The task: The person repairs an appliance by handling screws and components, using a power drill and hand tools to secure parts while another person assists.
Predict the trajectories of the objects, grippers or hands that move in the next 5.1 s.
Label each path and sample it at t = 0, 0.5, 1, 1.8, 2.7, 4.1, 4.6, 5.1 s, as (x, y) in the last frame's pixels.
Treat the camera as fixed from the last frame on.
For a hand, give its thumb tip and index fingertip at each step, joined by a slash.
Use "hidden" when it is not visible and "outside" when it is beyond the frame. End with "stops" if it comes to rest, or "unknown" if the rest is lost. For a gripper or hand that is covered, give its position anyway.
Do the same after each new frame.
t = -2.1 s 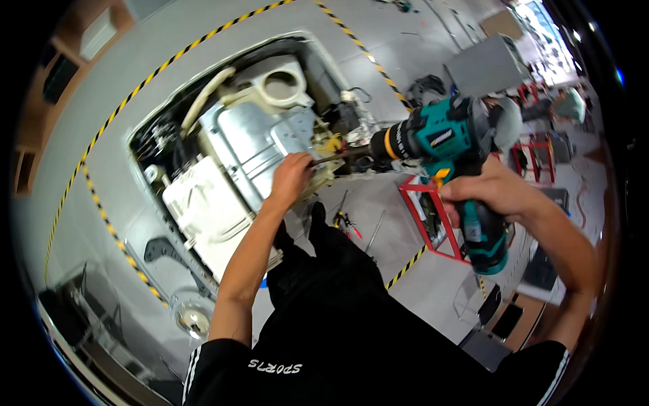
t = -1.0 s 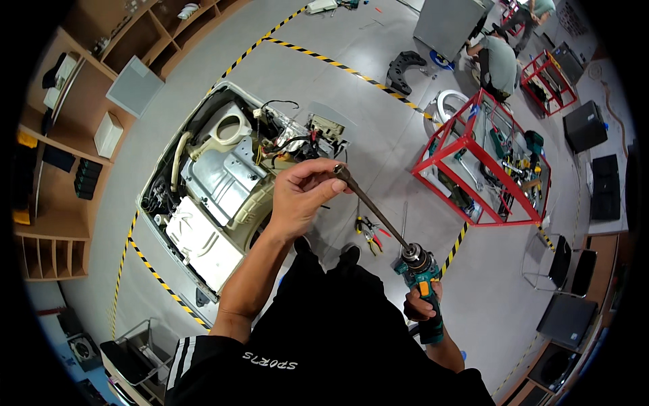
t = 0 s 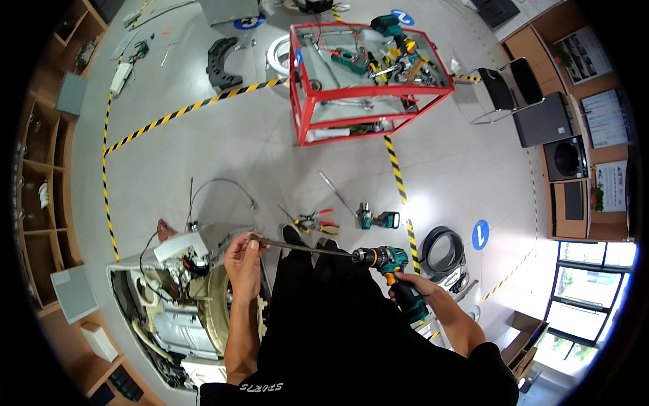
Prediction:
teal cordless drill with long socket bit: (391, 262) (425, 160) (456, 57) (439, 61) (436, 68) (436, 68) (436, 68) hidden
teal impact wrench with blue-banded extension socket: (401, 51) (401, 51) (401, 51) (401, 51) (401, 51) (423, 59) (422, 42) (430, 47)
left hand: (253, 243)/(252, 233) (262, 165)/(269, 157) (313, 157)/(311, 158) (324, 175)/(322, 176) (329, 181)/(324, 183) (352, 145)/(345, 145) (407, 42)/(396, 28) (346, 21)/(329, 17)
right hand: (397, 274)/(390, 285) (418, 198)/(412, 209) (452, 85)/(446, 93) (431, 79)/(428, 84) (425, 55)/(429, 56) (417, 50)/(410, 51) (420, 41)/(414, 37) (431, 60)/(403, 48)

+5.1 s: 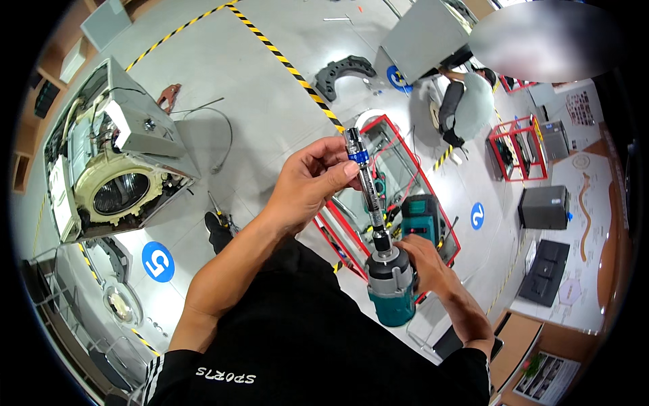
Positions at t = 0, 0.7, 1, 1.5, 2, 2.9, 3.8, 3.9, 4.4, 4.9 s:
teal impact wrench with blue-banded extension socket: (393, 282) (389, 310) (378, 303) (231, 201) (65, 118) (69, 115) (65, 108) (65, 109) (68, 108) (67, 104)
left hand: (354, 167)/(358, 144) (322, 165)/(326, 151) (297, 147)/(309, 156) (151, 164)/(167, 154) (91, 157)/(96, 149) (99, 152)/(97, 148) stops
right hand: (399, 282)/(390, 246) (380, 287)/(380, 262) (365, 281)/(368, 259) (265, 236)/(265, 219) (59, 150)/(75, 143) (65, 141)/(73, 140) (59, 130)/(67, 132) (57, 134)/(66, 135) (63, 113)/(68, 118) (62, 119)/(70, 123)

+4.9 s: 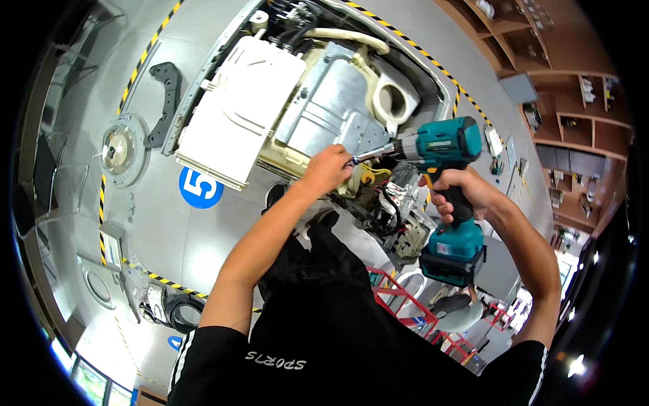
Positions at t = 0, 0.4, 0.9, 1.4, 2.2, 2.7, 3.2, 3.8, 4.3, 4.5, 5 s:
teal impact wrench with blue-banded extension socket: (443, 145) (489, 250) (488, 369) (431, 347) (413, 331) stops
left hand: (349, 168)/(348, 160) (355, 169)/(356, 156) (302, 211)/(304, 207) (280, 231)/(277, 226) (286, 242)/(280, 237) (291, 247)/(285, 243) (319, 236)/(312, 233) (323, 241)/(316, 239) (313, 277)/(307, 276) (319, 284)/(313, 284) (352, 285)/(348, 286)
right hand: (440, 185)/(423, 182) (445, 277)/(448, 267) (451, 370)/(450, 369) (406, 343)/(412, 350) (387, 331)/(400, 335) (388, 328)/(399, 333) (385, 333)/(398, 337) (391, 335)/(406, 332) (392, 337)/(404, 333) (392, 339)/(402, 337) (424, 301)/(423, 301)

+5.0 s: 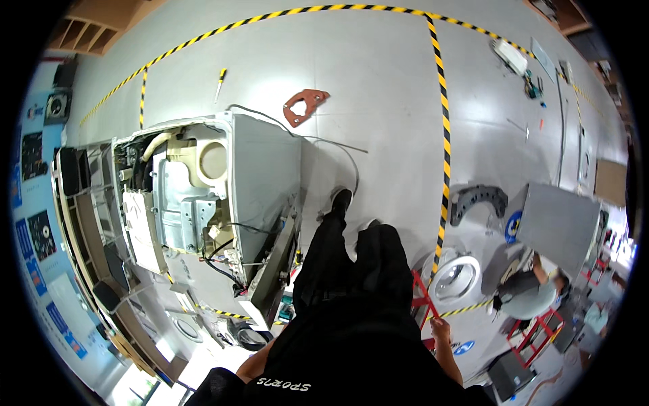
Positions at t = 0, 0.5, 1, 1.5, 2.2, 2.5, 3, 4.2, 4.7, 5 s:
teal impact wrench with short socket: hidden hidden (287, 299) (287, 299) (287, 299) (287, 299) (287, 299) (283, 308) (213, 370) (173, 366)
left hand: (299, 320)/(301, 319) (368, 301)/(369, 300) (460, 261)/(460, 260) (465, 250)/(465, 246) (396, 320)/(394, 316) (351, 343)/(348, 340) (314, 362)/(315, 358) (314, 350)/(316, 344) (233, 382)/(230, 377) (175, 373)/(170, 364)
right hand: (430, 321)/(433, 320) (479, 212)/(477, 212) (463, 92)/(462, 93) (422, 142)/(420, 138) (329, 269)/(323, 263) (289, 316)/(287, 311) (265, 336)/(264, 332) (276, 310)/(281, 313) (227, 379)/(225, 374) (187, 378)/(186, 372)

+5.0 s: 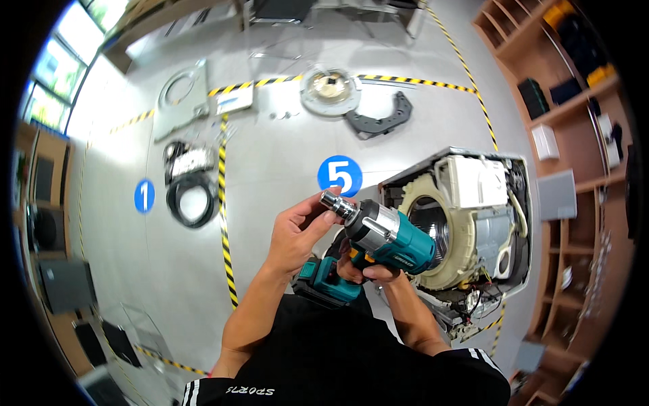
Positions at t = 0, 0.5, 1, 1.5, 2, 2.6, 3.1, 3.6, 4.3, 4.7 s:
teal impact wrench with short socket: (396, 241) (503, 231) (506, 232) (522, 203) (539, 216) (497, 250) (469, 280) (478, 286) (490, 281) (491, 276)
left hand: (330, 215)/(336, 191) (493, 180)/(490, 176) (521, 158)/(519, 172) (515, 146)/(518, 155) (541, 163)/(534, 168) (511, 204)/(503, 216) (483, 247)/(478, 255) (472, 263)/(470, 263) stops
right hand: (368, 274)/(341, 247) (486, 252)/(475, 221) (464, 216)/(471, 199) (501, 198)/(494, 175) (525, 218)/(514, 190) (484, 232)/(483, 226) (464, 266)/(462, 268) (476, 275)/(470, 278) (487, 273)/(483, 276) (490, 271)/(488, 276)

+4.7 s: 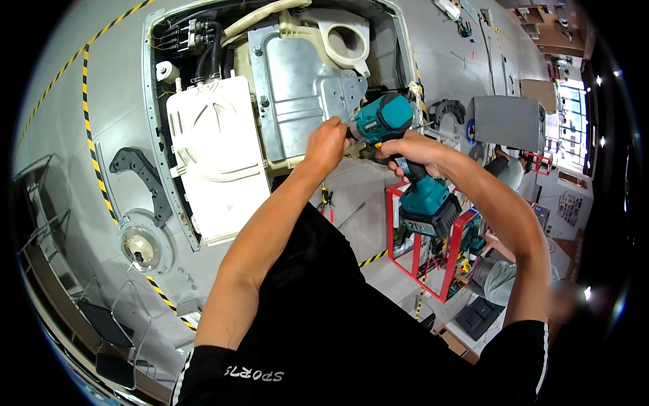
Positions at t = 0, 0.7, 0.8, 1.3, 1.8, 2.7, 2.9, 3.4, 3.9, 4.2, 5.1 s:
teal impact wrench with short socket: (382, 122) (388, 126) (387, 126) (423, 145) (444, 207) (431, 207) (414, 167) (394, 142) (394, 137) (395, 135) (386, 119)
left hand: (347, 141)/(343, 135) (399, 178)/(402, 178) (401, 178)/(403, 177) (393, 171)/(397, 170) (415, 221)/(418, 207) (402, 219)/(404, 210) (389, 181)/(397, 182) (380, 158)/(386, 165) (384, 156)/(392, 160) (383, 158)/(395, 157) (391, 147)/(394, 156)
right hand: (382, 156)/(388, 160) (388, 163)/(388, 167) (388, 162)/(390, 167) (405, 181)/(408, 186) (408, 231)/(405, 219) (398, 230)/(395, 225) (390, 194)/(392, 200) (385, 172)/(385, 174) (390, 170)/(390, 172) (389, 168)/(387, 171) (385, 148)/(387, 156)

